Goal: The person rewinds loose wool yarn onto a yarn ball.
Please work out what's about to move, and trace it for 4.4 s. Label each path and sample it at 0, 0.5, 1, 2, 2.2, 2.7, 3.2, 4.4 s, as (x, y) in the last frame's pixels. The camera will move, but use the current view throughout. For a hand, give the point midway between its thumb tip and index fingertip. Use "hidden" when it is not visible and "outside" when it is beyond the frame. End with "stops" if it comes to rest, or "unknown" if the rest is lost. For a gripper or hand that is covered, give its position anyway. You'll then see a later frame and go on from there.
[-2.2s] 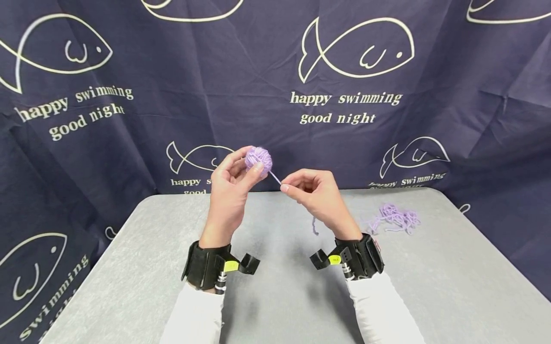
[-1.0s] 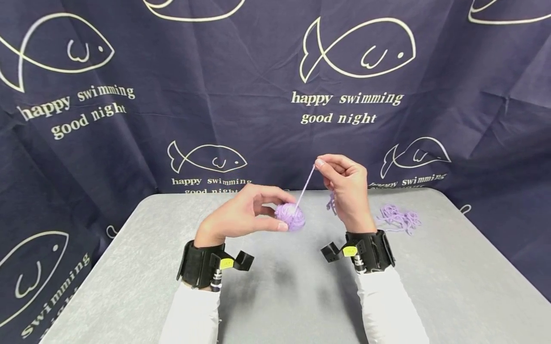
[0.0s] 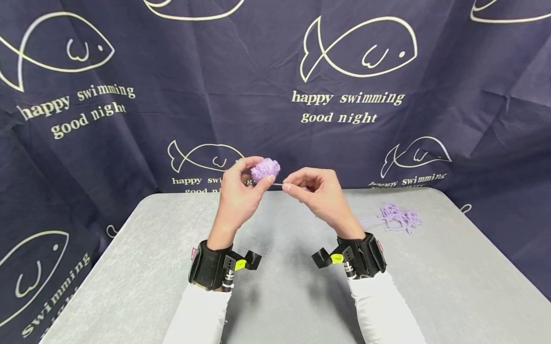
purple yarn ball: (265, 171) (280, 204) (287, 195) (268, 178) (276, 200) (294, 226) (270, 165) (284, 203)
left hand: (265, 169) (281, 207) (285, 195) (269, 179) (278, 204) (291, 227) (263, 166) (284, 204)
right hand: (282, 186) (309, 163) (304, 166) (293, 174) (312, 162) (324, 156) (296, 180) (314, 161)

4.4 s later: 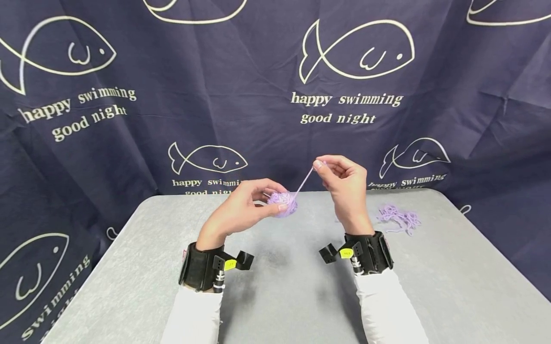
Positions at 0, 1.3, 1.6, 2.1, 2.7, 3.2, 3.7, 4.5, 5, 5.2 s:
purple yarn ball: (283, 204) (256, 170) (274, 199) (291, 220) (269, 165) (252, 176) (286, 225) (253, 157) (263, 180) (271, 192)
left hand: (283, 205) (256, 168) (275, 200) (288, 219) (261, 162) (254, 175) (283, 223) (246, 154) (264, 178) (277, 193)
right hand: (313, 162) (285, 188) (296, 174) (302, 169) (277, 191) (287, 181) (300, 171) (278, 193) (290, 178) (301, 168)

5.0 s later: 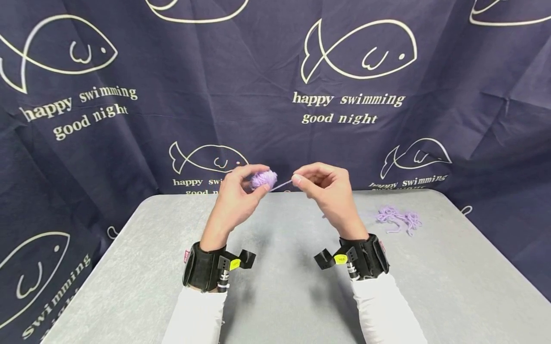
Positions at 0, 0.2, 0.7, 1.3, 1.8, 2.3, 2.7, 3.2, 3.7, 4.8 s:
purple yarn ball: (264, 180) (272, 192) (287, 206) (263, 160) (263, 177) (286, 222) (284, 190) (264, 164) (268, 185) (264, 162)
left hand: (266, 178) (278, 193) (287, 204) (256, 156) (265, 175) (286, 223) (275, 186) (256, 160) (273, 184) (257, 156)
right hand: (291, 178) (302, 169) (313, 161) (280, 191) (289, 181) (311, 162) (296, 173) (279, 193) (291, 178) (285, 185)

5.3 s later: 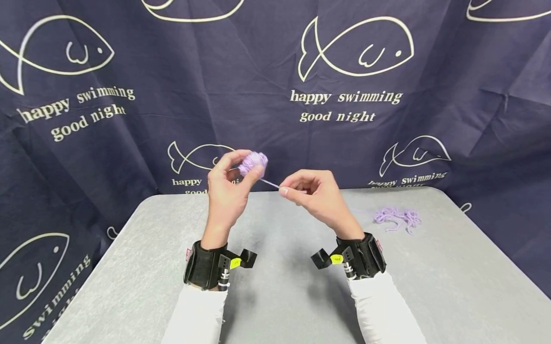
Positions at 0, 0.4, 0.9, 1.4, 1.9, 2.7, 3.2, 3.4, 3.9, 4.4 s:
purple yarn ball: (253, 164) (276, 204) (280, 192) (258, 160) (264, 180) (289, 214) (265, 161) (257, 157) (263, 172) (285, 213)
loose purple yarn: (397, 219) (396, 219) (395, 219) (393, 220) (389, 221) (387, 223) (385, 224) (384, 224) (381, 226) (333, 227)
left hand: (255, 162) (280, 208) (277, 191) (251, 155) (267, 179) (287, 210) (252, 157) (245, 152) (262, 170) (284, 211)
right hand: (279, 190) (303, 165) (295, 171) (272, 195) (283, 183) (307, 160) (284, 178) (277, 187) (278, 188) (299, 170)

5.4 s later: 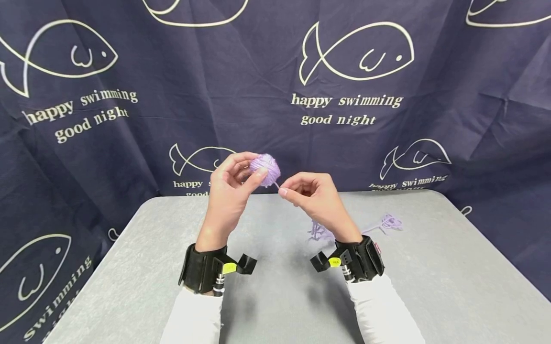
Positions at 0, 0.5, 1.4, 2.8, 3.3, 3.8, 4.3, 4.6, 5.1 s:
purple yarn ball: (265, 170) (268, 183) (286, 187) (287, 208) (262, 163) (254, 167) (271, 198) (288, 225) (290, 199)
loose purple yarn: (323, 231) (322, 227) (315, 218) (315, 218) (311, 223) (310, 225) (317, 219) (319, 218) (310, 224)
left hand: (259, 165) (268, 183) (276, 187) (278, 205) (248, 161) (249, 163) (271, 199) (285, 224) (277, 197)
right hand: (278, 192) (284, 187) (291, 183) (291, 185) (282, 190) (279, 194) (293, 180) (300, 176) (287, 186)

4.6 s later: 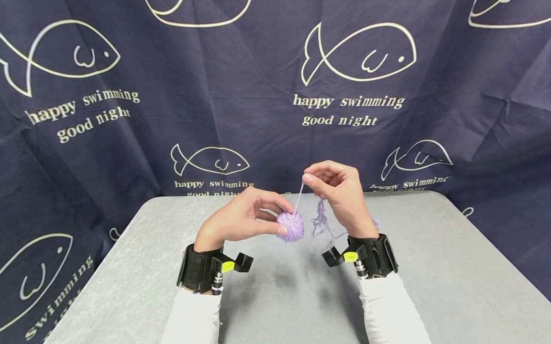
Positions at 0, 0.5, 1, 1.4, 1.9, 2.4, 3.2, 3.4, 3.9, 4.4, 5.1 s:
purple yarn ball: (290, 226) (292, 199) (262, 165) (249, 167) (271, 208) (279, 201) (272, 185) (278, 203) (289, 223) (274, 170) (284, 210)
loose purple yarn: (321, 219) (312, 224) (308, 230) (309, 230) (321, 212) (326, 214) (313, 219) (319, 215) (325, 212) (310, 225) (321, 212)
left hand: (287, 224) (279, 197) (249, 163) (247, 163) (272, 210) (270, 201) (271, 184) (278, 202) (283, 220) (266, 170) (283, 207)
right hand: (302, 176) (289, 187) (277, 195) (278, 197) (309, 169) (304, 172) (285, 189) (296, 179) (305, 170) (281, 195) (300, 171)

